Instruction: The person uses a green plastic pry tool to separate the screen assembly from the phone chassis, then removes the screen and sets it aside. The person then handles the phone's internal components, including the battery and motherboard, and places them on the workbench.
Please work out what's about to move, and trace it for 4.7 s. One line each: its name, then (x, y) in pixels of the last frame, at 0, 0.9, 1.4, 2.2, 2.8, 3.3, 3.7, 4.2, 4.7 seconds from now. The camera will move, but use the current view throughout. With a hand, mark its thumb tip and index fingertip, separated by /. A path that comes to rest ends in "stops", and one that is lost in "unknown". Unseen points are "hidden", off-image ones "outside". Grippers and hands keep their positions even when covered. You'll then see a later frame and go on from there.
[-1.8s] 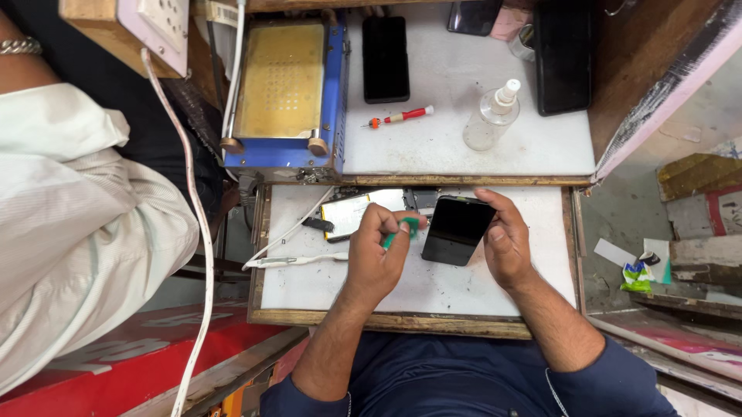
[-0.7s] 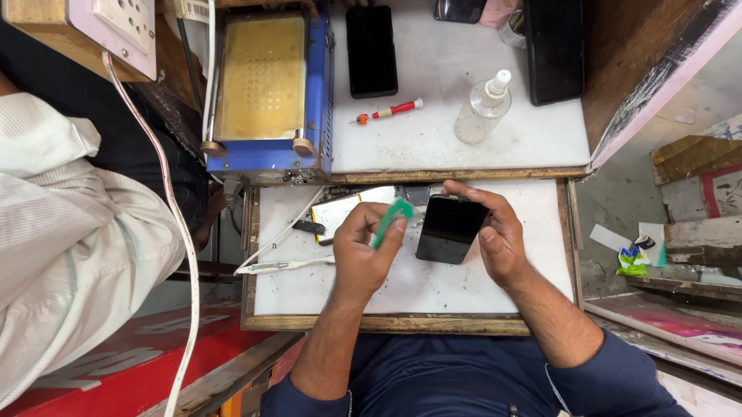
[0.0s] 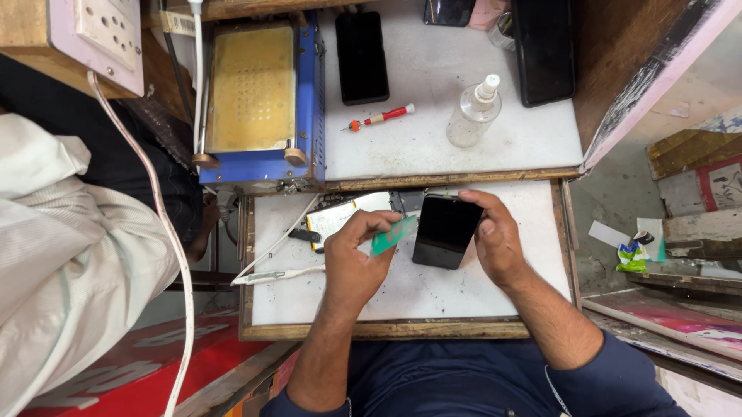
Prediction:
green plastic pry card: (393, 235) (388, 223) (394, 238) (397, 239) (409, 249) (401, 249) (398, 247) (404, 264) (403, 267)
black phone screen and frame assembly: (446, 231) (443, 236) (444, 237) (445, 238) (446, 243) (443, 247) (440, 246) (444, 241) (446, 239)
left hand: (400, 232)/(390, 225) (391, 220)/(390, 207) (410, 221)/(412, 205) (416, 217)/(411, 205) (420, 217)/(417, 209) (416, 221)/(412, 216) (412, 223)/(408, 220) (413, 249)/(411, 250) (411, 258)/(411, 256)
right hand: (484, 224)/(460, 194) (484, 235)/(456, 205) (485, 245)/(458, 209) (485, 258)/(455, 214) (480, 243)/(455, 232) (474, 252)/(450, 241) (470, 249)/(448, 240) (480, 230)/(455, 222) (486, 228)/(455, 211)

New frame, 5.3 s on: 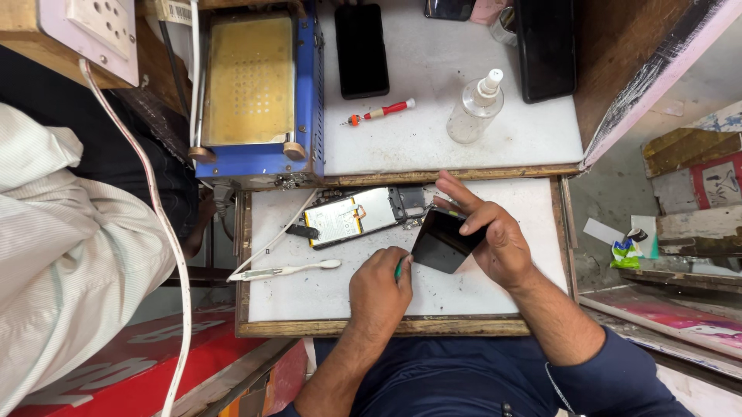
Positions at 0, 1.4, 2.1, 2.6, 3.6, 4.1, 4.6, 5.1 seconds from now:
green plastic pry card: (400, 268) (400, 254) (393, 260) (398, 273) (433, 267) (411, 259) (392, 266) (403, 292)
black phone screen and frame assembly: (445, 240) (439, 244) (436, 248) (436, 251) (448, 244) (430, 241) (435, 245) (443, 254)
left hand: (409, 259)/(404, 258) (414, 235)/(411, 231) (415, 238)/(409, 236) (410, 243)/(411, 240) (430, 246)/(428, 237) (401, 241)/(403, 234) (405, 256)/(408, 239) (412, 284)/(422, 263)
right hand: (497, 225)/(468, 236) (473, 233)/(457, 245) (462, 237)/(445, 241) (470, 239)/(441, 246) (481, 223)/(445, 221) (437, 207)/(423, 207) (427, 268)/(456, 238) (422, 274)/(450, 257)

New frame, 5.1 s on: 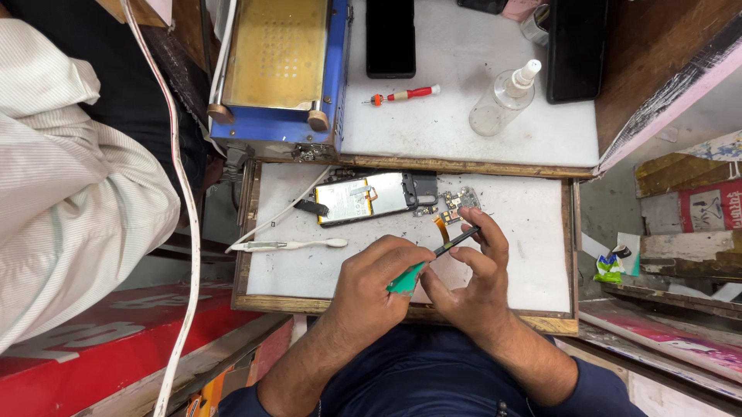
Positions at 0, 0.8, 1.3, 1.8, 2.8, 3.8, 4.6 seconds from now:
green plastic pry card: (406, 279) (386, 276) (387, 262) (453, 284) (463, 279) (454, 285) (429, 268)
black phone screen and frame assembly: (449, 246) (472, 236) (464, 240) (459, 231) (446, 235) (444, 239) (445, 250)
left hand: (415, 273)/(429, 252) (411, 262)/(417, 247) (398, 262)/(392, 249) (443, 287)/(452, 268) (432, 273)/(452, 261) (440, 283)/(442, 265) (410, 279)/(419, 256)
right hand: (423, 265)/(457, 249) (466, 241)/(514, 216) (456, 250)/(501, 225) (433, 253)/(477, 223) (426, 259)/(457, 229) (426, 255)/(459, 238) (419, 264)/(460, 245)

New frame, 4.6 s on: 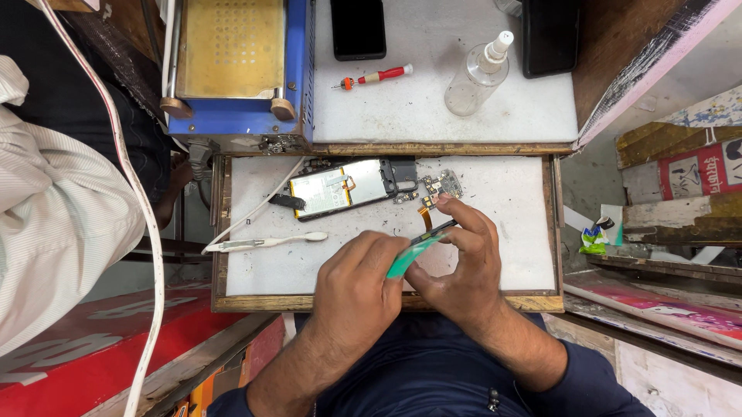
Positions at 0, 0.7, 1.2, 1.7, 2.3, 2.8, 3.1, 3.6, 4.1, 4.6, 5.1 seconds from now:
green plastic pry card: (413, 255) (386, 256) (387, 259) (395, 259) (427, 298) (411, 271) (408, 256) (399, 260) (392, 244) (409, 238) (399, 237)
black phone screen and frame assembly: (429, 235) (421, 227) (417, 231) (419, 229) (462, 281) (448, 253) (435, 234) (430, 233) (416, 228) (412, 227) (419, 234)
left hand: (395, 268)/(402, 244) (396, 255)/(386, 254) (392, 261)/(381, 260) (398, 260)/(390, 259) (416, 286)/(416, 280) (403, 274)/(401, 266) (394, 263)/(398, 261) (398, 263)/(392, 260) (373, 259)/(380, 241) (388, 248)/(400, 234) (382, 237)/(399, 227)
right hand: (404, 251)/(444, 230) (444, 237)/(442, 213) (438, 238)/(433, 216) (448, 241)/(444, 217) (482, 320)/(511, 311) (430, 278)/(479, 261) (442, 249)/(460, 225) (443, 243)/(448, 220) (444, 236)/(430, 198) (432, 238)/(406, 205) (417, 208)/(382, 197)

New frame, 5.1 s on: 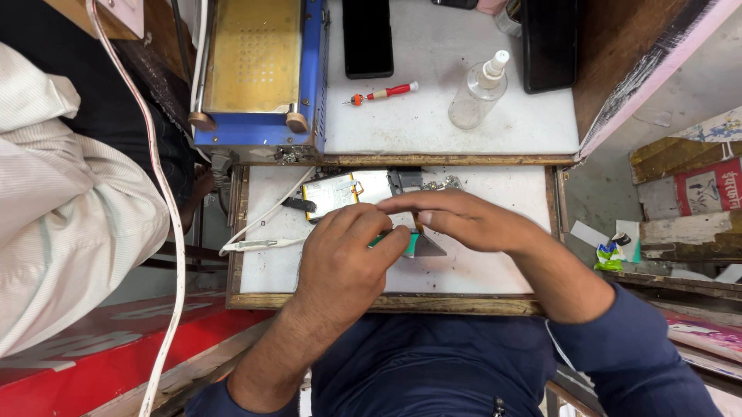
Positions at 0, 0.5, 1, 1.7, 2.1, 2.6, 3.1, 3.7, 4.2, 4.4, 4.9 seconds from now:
green plastic pry card: (403, 243) (390, 237) (398, 229) (407, 219) (424, 215) (433, 230) (442, 246) (384, 229) (337, 215) (318, 210) (298, 221)
black phone screen and frame assembly: (424, 242) (413, 246) (429, 251) (375, 220) (386, 215) (428, 262) (424, 264) (392, 217) (404, 219) (407, 234) (408, 242)
left hand: (388, 244)/(403, 234) (379, 239)/(389, 228) (412, 256)/(409, 245) (439, 254)/(434, 239) (437, 250)/(439, 232) (432, 223)/(427, 223) (426, 240)/(439, 240) (441, 273)/(431, 264) (430, 301)/(436, 285) (306, 213)/(307, 188) (419, 275)/(371, 209)
right hand: (423, 217)/(389, 207) (407, 222)/(362, 226) (409, 194)/(361, 197) (385, 213)/(370, 217) (392, 204)/(367, 202) (389, 198)/(374, 187) (392, 194)/(383, 179) (391, 184)/(368, 199) (406, 186)/(374, 201) (412, 188)/(380, 205) (413, 222)/(382, 222)

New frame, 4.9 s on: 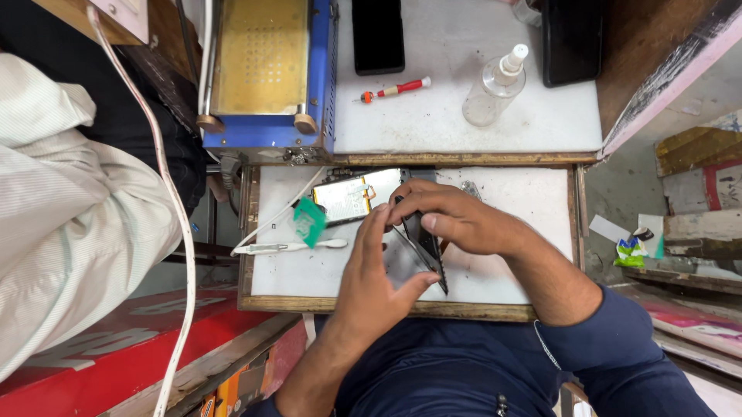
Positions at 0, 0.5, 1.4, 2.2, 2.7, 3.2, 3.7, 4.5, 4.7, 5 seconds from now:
green plastic pry card: (308, 221) (308, 221) (308, 221) (308, 221) (309, 218) (401, 313) (422, 289) (423, 280) stops
black phone screen and frame assembly: (420, 242) (431, 256) (429, 270) (463, 236) (485, 272) (475, 281) (466, 289) (466, 282) (465, 282) (464, 275)
left hand: (431, 275)/(382, 208) (434, 292)/(405, 235) (428, 309)/(396, 258) (472, 272)/(449, 250) (322, 235)/(305, 216) (398, 312)/(382, 306) (421, 291)/(420, 278) (411, 292)/(413, 278) (412, 293)/(416, 279) (404, 293)/(407, 285)
right hand: (425, 223)/(393, 221) (444, 257)/(426, 216) (458, 312)/(446, 234) (515, 235)/(480, 240) (554, 261)/(524, 277) (532, 276)/(506, 291) (494, 300)/(492, 288) (493, 303)/(461, 261) (503, 310)/(457, 253) (501, 301)/(456, 246)

